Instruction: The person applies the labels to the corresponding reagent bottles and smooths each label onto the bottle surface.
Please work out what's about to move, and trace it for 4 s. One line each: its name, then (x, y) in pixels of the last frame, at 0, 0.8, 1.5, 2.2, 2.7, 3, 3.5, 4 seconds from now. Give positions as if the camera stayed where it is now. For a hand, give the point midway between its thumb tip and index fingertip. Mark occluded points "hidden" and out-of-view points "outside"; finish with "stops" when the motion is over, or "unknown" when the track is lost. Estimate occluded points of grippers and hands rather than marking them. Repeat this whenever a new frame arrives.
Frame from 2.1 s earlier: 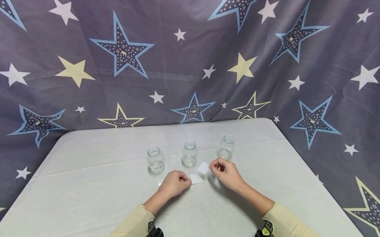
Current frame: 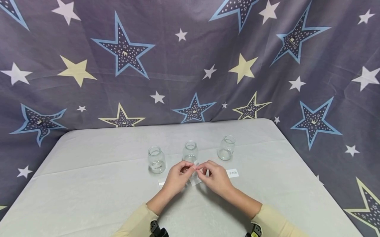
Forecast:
left hand: (191, 167) (189, 168) (187, 169) (185, 167) (184, 166) (184, 165) stops
right hand: (194, 170) (191, 175) (197, 167) (196, 165) (196, 163) (195, 162) stops

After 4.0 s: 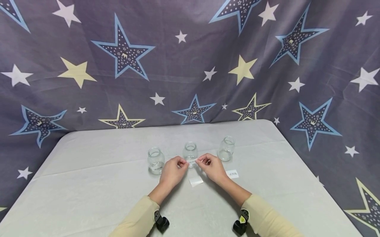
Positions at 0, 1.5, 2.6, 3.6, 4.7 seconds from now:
left hand: (183, 164) (182, 155) (181, 155) (183, 161) (217, 174)
right hand: (194, 161) (192, 154) (193, 154) (199, 157) (229, 168)

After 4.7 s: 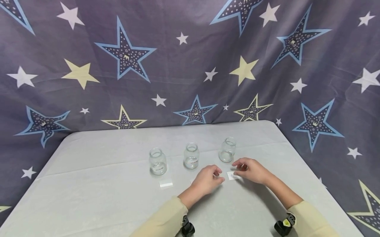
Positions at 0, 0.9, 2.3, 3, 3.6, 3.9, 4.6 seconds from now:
white printed label: (233, 175) (233, 175) (232, 175) (231, 170) (227, 166) stops
white label backing paper: hidden (233, 176) (232, 175) (230, 171) (227, 167) stops
right hand: (230, 169) (231, 173) (231, 175) (230, 170) (225, 166) (224, 167) (222, 168)

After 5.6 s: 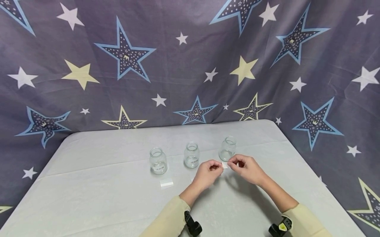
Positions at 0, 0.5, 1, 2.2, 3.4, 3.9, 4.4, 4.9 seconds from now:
white printed label: (226, 165) (226, 162) (228, 159) (234, 155) stops
white label backing paper: (224, 166) (224, 165) (225, 164) (226, 164) (225, 173) stops
left hand: (218, 168) (217, 168) (216, 169) (216, 170) (219, 177) stops
right hand: (224, 164) (227, 160) (230, 159) (236, 154) stops

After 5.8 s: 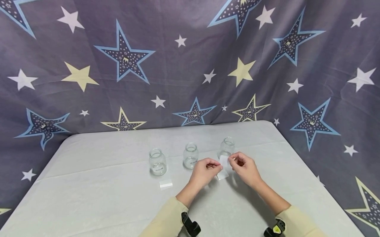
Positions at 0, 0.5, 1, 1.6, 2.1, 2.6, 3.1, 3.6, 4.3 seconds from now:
left hand: (217, 166) (215, 162) (213, 161) (212, 162) (211, 161) (218, 162) (219, 161) (220, 159) (219, 157)
right hand: (225, 159) (221, 162) (218, 165) (216, 167) (221, 163) (226, 160) (228, 159) (228, 157) (228, 156)

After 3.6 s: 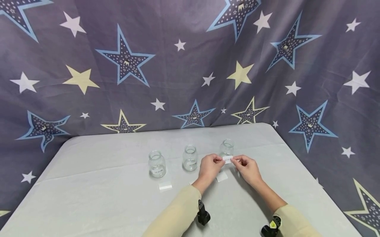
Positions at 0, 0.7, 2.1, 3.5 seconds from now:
left hand: (219, 161) (218, 159) (217, 151) (216, 155)
right hand: (228, 159) (227, 158) (226, 151) (228, 153)

